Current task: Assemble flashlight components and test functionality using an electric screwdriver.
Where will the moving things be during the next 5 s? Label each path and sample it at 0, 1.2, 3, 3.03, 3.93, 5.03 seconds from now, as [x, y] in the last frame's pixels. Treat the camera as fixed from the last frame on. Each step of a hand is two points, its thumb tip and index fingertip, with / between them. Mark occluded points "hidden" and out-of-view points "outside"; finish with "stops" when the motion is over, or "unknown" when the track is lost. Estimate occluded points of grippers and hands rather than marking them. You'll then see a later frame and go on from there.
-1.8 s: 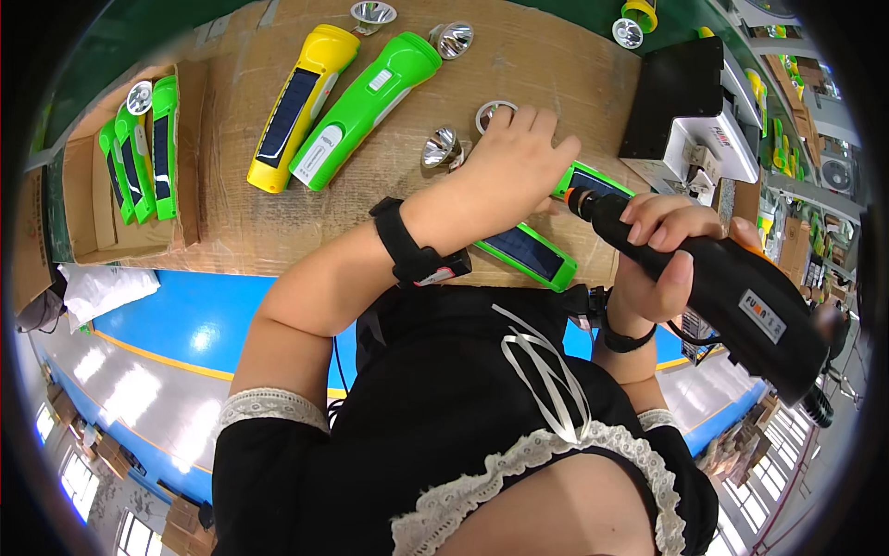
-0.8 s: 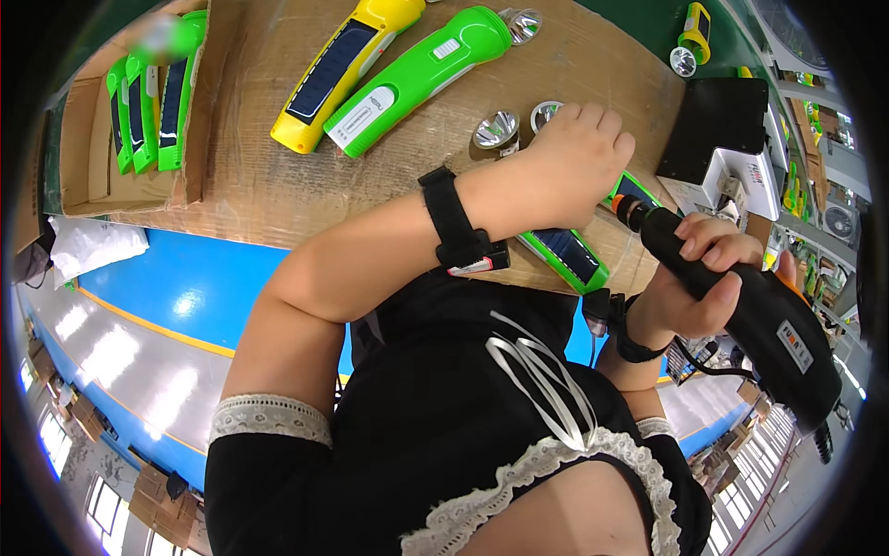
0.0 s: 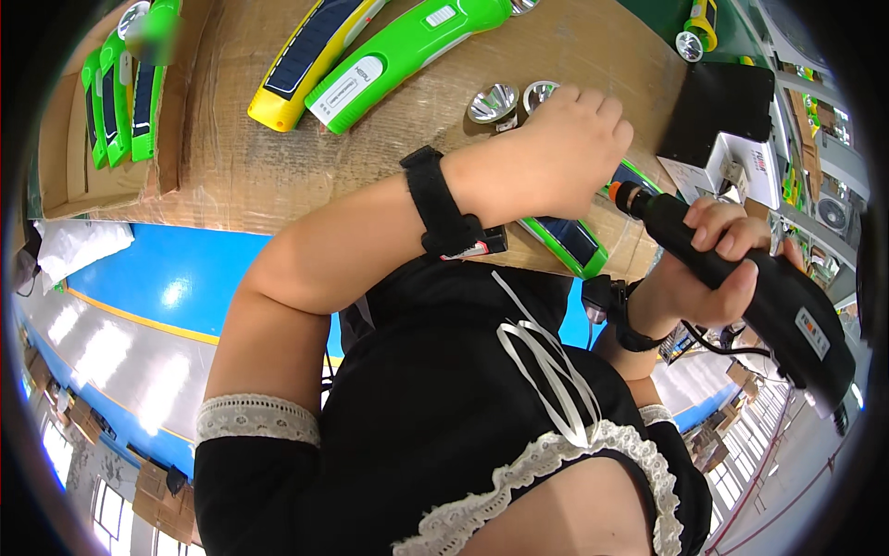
black electric screwdriver: [757, 285] [802, 281] [786, 379] [782, 382] [804, 250] [755, 317]
green solar flashlight: [621, 177] [649, 194] [586, 91] [590, 71] [717, 22] [717, 22]
green solar flashlight: [561, 236] [561, 236] [561, 236] [561, 236] [629, 219] [629, 187]
left hand: [579, 165]/[597, 144] [561, 167]/[600, 143] [520, 123]/[509, 92] [521, 113]/[504, 85] [567, 193]/[590, 171] [574, 195]/[608, 149]
right hand: [756, 280]/[798, 237] [802, 261]/[822, 246] [781, 347]/[810, 332] [778, 358]/[806, 346] [800, 224]/[814, 223] [743, 285]/[780, 273]

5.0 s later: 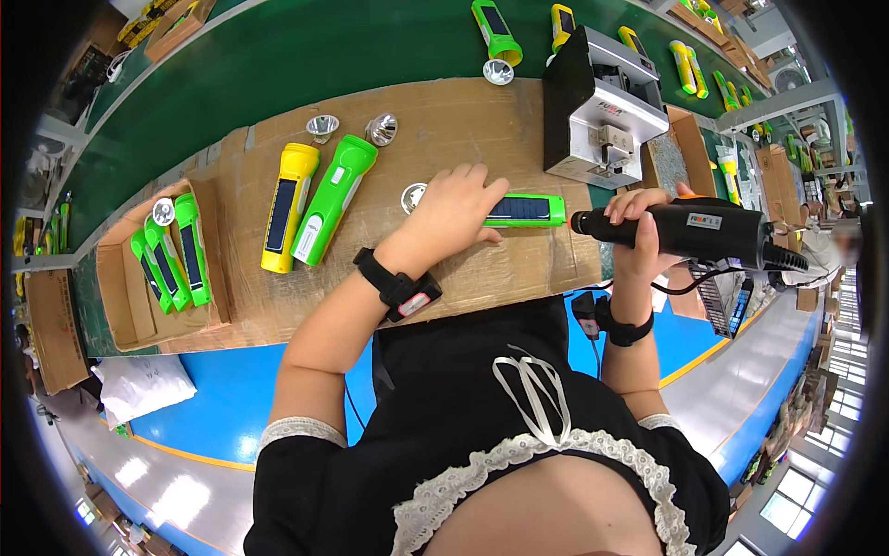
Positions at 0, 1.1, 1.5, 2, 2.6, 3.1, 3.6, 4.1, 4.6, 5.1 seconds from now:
black electric screwdriver: [681, 231] [708, 131] [687, 215] [681, 205] [661, 156] [658, 142] [651, 174] [724, 181] [709, 130] [630, 242]
left hand: [495, 239]/[498, 192] [489, 239]/[484, 197] [486, 238]/[481, 203] [487, 241]/[483, 205] [482, 245]/[486, 204] [483, 244]/[491, 202] [483, 243]/[491, 203] [483, 243]/[488, 203] [490, 237]/[491, 198] [481, 225]/[484, 192]
right hand: [642, 215]/[681, 175] [686, 106]/[711, 88] [664, 199]/[696, 156] [651, 185]/[683, 149] [615, 150]/[636, 119] [626, 132]/[639, 106] [609, 170]/[630, 133] [720, 161]/[751, 142] [679, 110]/[695, 89] [591, 241]/[637, 171]

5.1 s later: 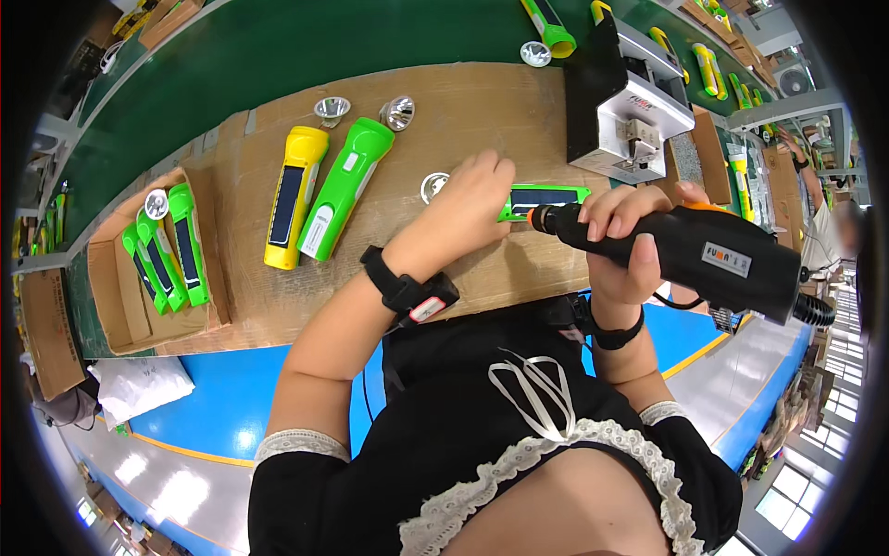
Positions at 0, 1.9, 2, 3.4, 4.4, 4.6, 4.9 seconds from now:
black electric screwdriver: [676, 247] [749, 210] [756, 206] [642, 138] [715, 240] [761, 335] [733, 273]
green solar flashlight: [525, 203] [518, 211] [521, 210] [517, 213] [498, 223] [490, 163] [518, 22]
left hand: [502, 219]/[506, 184] [493, 214]/[505, 182] [492, 214]/[505, 182] [487, 219]/[495, 175] [472, 242]/[465, 219] [487, 187]/[454, 162] [469, 112]/[421, 83]
right hand: [640, 245]/[683, 174] [737, 190]/[762, 142] [745, 181]/[768, 147] [574, 133]/[613, 79] [677, 236]/[684, 183] [746, 358]/[797, 259] [708, 275]/[749, 210]

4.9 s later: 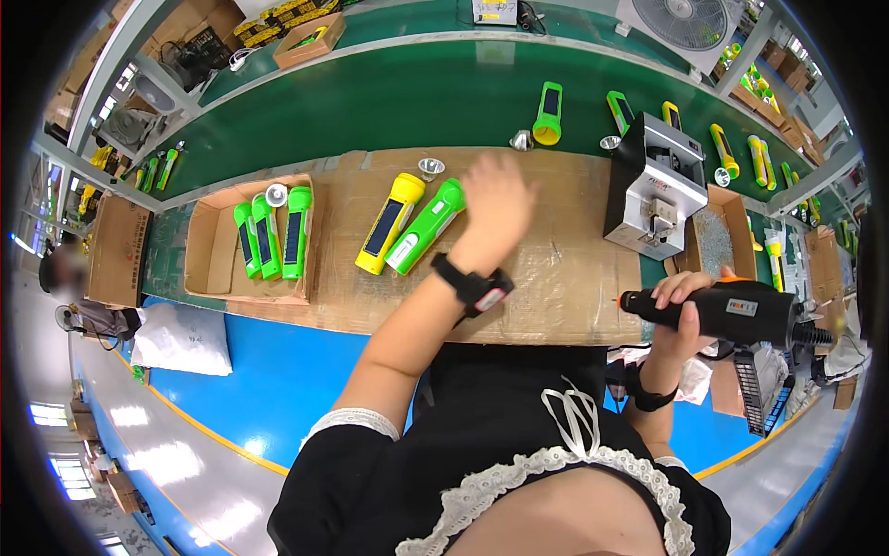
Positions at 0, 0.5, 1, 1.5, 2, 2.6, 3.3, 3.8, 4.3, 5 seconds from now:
black electric screwdriver: [715, 310] [754, 244] [718, 234] [700, 288] [686, 273] [681, 248] [743, 264] [736, 211] [737, 196] [695, 270]
green and yellow solar flashlight: [426, 225] [519, 289] [554, 253] [560, 257] [556, 257] [556, 259] [551, 271] [551, 278] [546, 290] [544, 289]
left hand: [532, 187]/[499, 159] [492, 283]/[494, 245] [537, 262]/[543, 238] [554, 252]/[543, 246] [556, 255]/[543, 247] [556, 257]/[550, 245] [581, 297]/[580, 271] [585, 311]/[589, 285] stops
right hand: [689, 309]/[733, 256] [733, 221]/[760, 216] [689, 226]/[713, 199] [663, 269]/[706, 241] [649, 257]/[690, 230] [637, 238]/[669, 213] [716, 239]/[748, 221] [715, 187]/[739, 192] [709, 180]/[730, 177] [663, 259]/[700, 228]

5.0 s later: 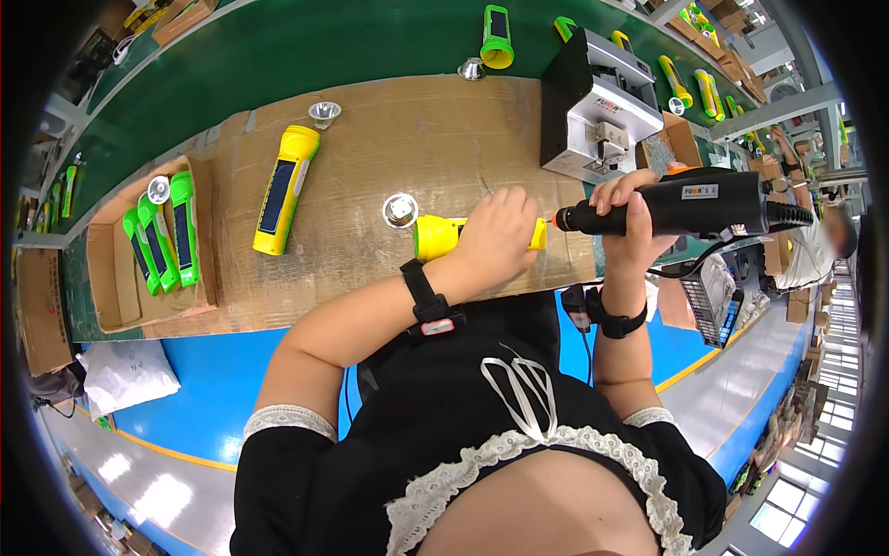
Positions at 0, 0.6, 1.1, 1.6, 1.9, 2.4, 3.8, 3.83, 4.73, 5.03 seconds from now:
black electric screwdriver: [670, 206] [672, 202] [670, 208] [665, 193] [641, 194] [649, 201] [625, 220] [624, 220] [585, 179] [709, 198]
green and yellow solar flashlight: [481, 236] [482, 244] [482, 254] [483, 244] [481, 238] [479, 235] [497, 223] [496, 222] [500, 225] [508, 221]
left hand: [531, 250]/[527, 218] [534, 258]/[532, 230] [533, 261]/[534, 238] [537, 256]/[539, 231] [536, 251]/[533, 219] [531, 250]/[528, 218] [486, 244]/[479, 207] [487, 243]/[479, 207] [470, 238]/[475, 203] [465, 242]/[474, 207]
right hand: [631, 193]/[670, 157] [640, 196]/[646, 171] [632, 203]/[657, 158] [621, 186]/[626, 174] [579, 191]/[620, 155] [605, 193]/[648, 157] [561, 224]/[614, 178] [559, 224]/[612, 177] [516, 198]/[568, 146] [666, 165]/[705, 167]

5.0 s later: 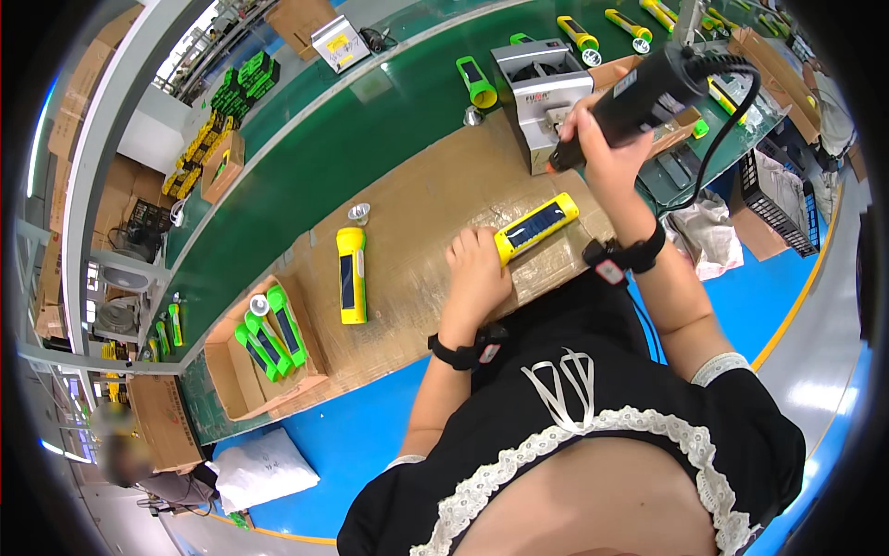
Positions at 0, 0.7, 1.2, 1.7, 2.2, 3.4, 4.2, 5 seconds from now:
black electric screwdriver: [628, 108] [597, 71] [598, 121] [589, 156] [533, 165] [514, 147] [566, 184] [575, 101]
green and yellow solar flashlight: [525, 232] [529, 242] [532, 239] [524, 247] [527, 235] [522, 235] [479, 245] [413, 120]
left hand: [500, 265]/[492, 234] [494, 275]/[498, 237] [500, 272]/[497, 237] [503, 275]/[499, 241] [501, 263]/[491, 230] [501, 267]/[490, 234] [470, 280]/[448, 251] [427, 135]/[398, 136]
right hand: [573, 114]/[606, 88] [560, 75]/[592, 53] [548, 134]/[559, 94] [516, 186]/[518, 184] [478, 198]/[500, 145] [465, 210]/[467, 139] [574, 230]/[602, 153] [695, 179]/[697, 174]

